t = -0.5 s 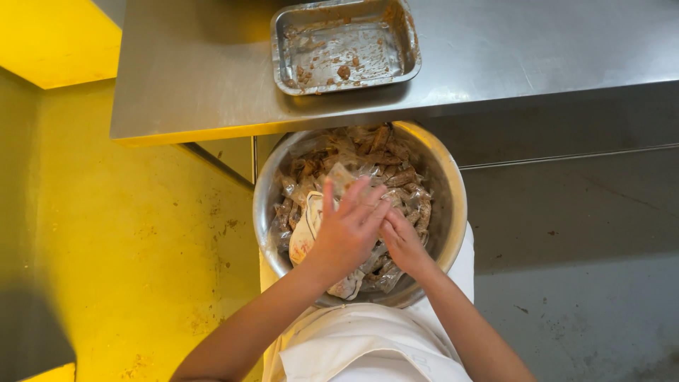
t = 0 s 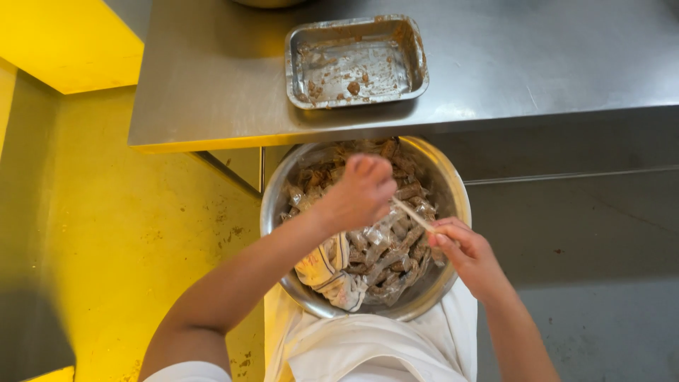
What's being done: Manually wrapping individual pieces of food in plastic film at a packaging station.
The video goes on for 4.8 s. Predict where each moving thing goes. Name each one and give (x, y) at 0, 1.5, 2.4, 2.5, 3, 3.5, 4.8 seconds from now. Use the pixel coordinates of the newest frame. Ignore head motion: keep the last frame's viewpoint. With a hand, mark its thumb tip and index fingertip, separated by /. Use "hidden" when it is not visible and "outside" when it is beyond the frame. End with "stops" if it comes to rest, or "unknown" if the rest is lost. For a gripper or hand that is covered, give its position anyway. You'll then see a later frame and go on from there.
brown food piece in clear plastic film: (426, 226) (365, 242) (369, 262) (365, 259) (377, 258) (370, 264) (375, 234)
left hand: (387, 202)/(386, 191) (369, 234)/(367, 220) (366, 263)/(367, 259) (362, 259)/(365, 258) (372, 253)/(374, 252) (362, 233)/(364, 228) (369, 242)/(362, 207)
right hand: (434, 238)/(428, 248) (373, 242)/(370, 238) (372, 262)/(372, 259) (371, 261)/(368, 255) (382, 257)/(376, 248) (370, 249)/(362, 254) (385, 230)/(376, 224)

